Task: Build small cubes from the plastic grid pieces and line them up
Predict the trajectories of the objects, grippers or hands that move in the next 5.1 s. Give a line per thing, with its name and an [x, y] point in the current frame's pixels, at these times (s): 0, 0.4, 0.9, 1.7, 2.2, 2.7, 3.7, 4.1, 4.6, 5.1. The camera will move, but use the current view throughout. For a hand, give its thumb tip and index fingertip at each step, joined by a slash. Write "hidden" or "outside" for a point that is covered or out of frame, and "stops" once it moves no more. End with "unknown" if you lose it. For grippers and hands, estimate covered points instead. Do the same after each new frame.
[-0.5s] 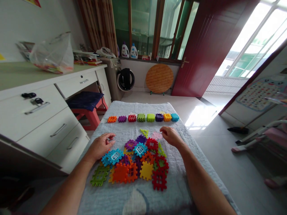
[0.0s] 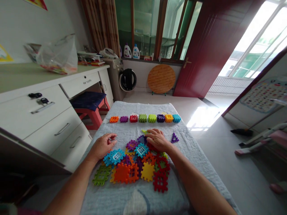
lime green triangle piece: [144, 131] [152, 132] [159, 131] stops
lime green triangle piece: [165, 155] [165, 155] [165, 155] [165, 155] [164, 150] [164, 134] [163, 128] [161, 131] stops
left hand: [116, 141]/[116, 137] [116, 141]/[116, 137] [116, 141]/[117, 137] [117, 142]/[117, 137] [117, 141]/[117, 137] [117, 142]/[117, 137] [117, 142]/[117, 137] [117, 141]/[117, 137] [118, 139]/[118, 135] [144, 183]/[151, 157]
right hand: [148, 139]/[144, 138] [156, 136]/[153, 133] [161, 134]/[159, 130] [161, 141]/[160, 138] [165, 145]/[162, 142] [164, 137]/[161, 133] [162, 130]/[162, 127] [159, 132]/[160, 129] stops

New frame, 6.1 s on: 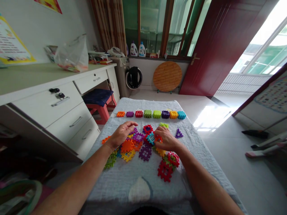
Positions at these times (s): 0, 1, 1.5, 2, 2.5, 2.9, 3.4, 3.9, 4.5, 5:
blue tile with white window: [151, 139] [153, 136] [152, 135] [152, 135] [152, 133] [153, 133] [151, 135] stops
blue tile with white window: hidden [130, 139] [134, 144] [134, 136] [142, 134] [150, 133] stops
left hand: [135, 126]/[138, 125] [128, 142]/[136, 135] [134, 151]/[139, 131] [136, 135]/[138, 132] [141, 135]/[141, 126] [142, 135]/[146, 135] [145, 135]/[145, 130] [148, 132]/[149, 126] [151, 133]/[150, 127] [151, 135]/[150, 127]
right hand: [157, 142]/[155, 140] [153, 143]/[149, 132] [153, 142]/[149, 130] [149, 142]/[149, 129] [149, 139]/[150, 128] [152, 138]/[152, 128] [149, 143]/[149, 130] [148, 142]/[149, 129] stops

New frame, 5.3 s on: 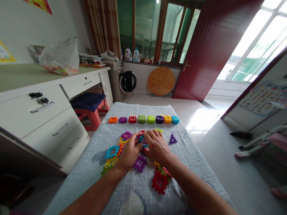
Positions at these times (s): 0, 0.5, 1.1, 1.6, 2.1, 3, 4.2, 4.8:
blue tile with white window: [143, 141] [176, 118] stops
blue tile with white window: [143, 142] [176, 118] stops
blue square frame tile: [112, 152] [112, 152] [112, 152] [112, 152] [112, 152] [116, 143] hidden [112, 142]
left hand: [145, 143]/[144, 134] [118, 134]/[116, 127] [109, 137]/[108, 133] [109, 137]/[109, 133] [111, 142]/[112, 140] [115, 147]/[117, 143] [130, 138]/[129, 130] [139, 150]/[137, 143]
right hand: [145, 148]/[142, 138] [176, 122]/[175, 114] [177, 122]/[174, 116] [177, 123]/[172, 115] [174, 134]/[173, 124] [170, 137]/[167, 134] stops

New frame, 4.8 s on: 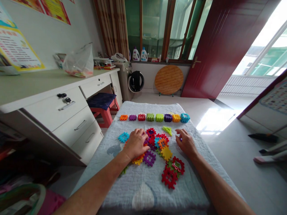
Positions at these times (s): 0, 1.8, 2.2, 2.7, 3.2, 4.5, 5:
purple square tile: hidden hidden [143, 133] [143, 133] [132, 115] [134, 116] [134, 117]
right hand: [178, 137]/[175, 132] [173, 139]/[171, 138] stops

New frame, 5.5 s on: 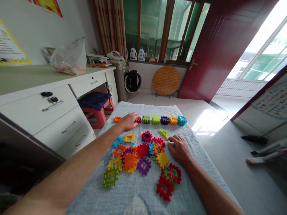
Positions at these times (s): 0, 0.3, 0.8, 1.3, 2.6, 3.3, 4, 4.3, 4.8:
solid red square tile: [143, 150] [145, 147] [141, 138] hidden [137, 138] [139, 138] [140, 138] [137, 120] [138, 118]
red tile with round hole: [147, 137] [147, 137] [147, 137] [150, 135] [137, 137] [139, 137] [140, 137] [137, 118] [138, 117]
left hand: [136, 124]/[140, 119] [147, 154]/[145, 143] [139, 137]/[142, 138] [151, 141]/[148, 136] [138, 143]/[139, 132] [138, 144]/[139, 136] [138, 143]/[140, 136] [137, 124]/[137, 118] [137, 121]/[138, 116]

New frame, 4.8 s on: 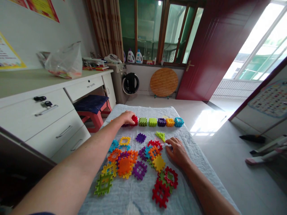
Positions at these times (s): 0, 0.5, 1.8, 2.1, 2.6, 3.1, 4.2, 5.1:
solid yellow square tile: [159, 164] [159, 164] [159, 164] [159, 164] [159, 164] [161, 157] [167, 160] [167, 160]
orange square frame tile: [154, 153] [154, 153] [154, 153] [154, 153] [154, 153] [157, 150] [164, 149] [163, 147]
left hand: [134, 124]/[135, 119] [134, 124]/[135, 120] [141, 137]/[142, 137] [141, 134]/[144, 132] [119, 139]/[121, 137] [117, 142]/[118, 139] [113, 139]/[117, 136] [114, 141]/[117, 138]
right hand: [168, 147]/[165, 144] [168, 146]/[165, 144] [167, 147]/[164, 145] [167, 147]/[164, 145] [162, 150]/[159, 145] [157, 157]/[154, 142] [168, 146]/[162, 141] [165, 145]/[161, 140]

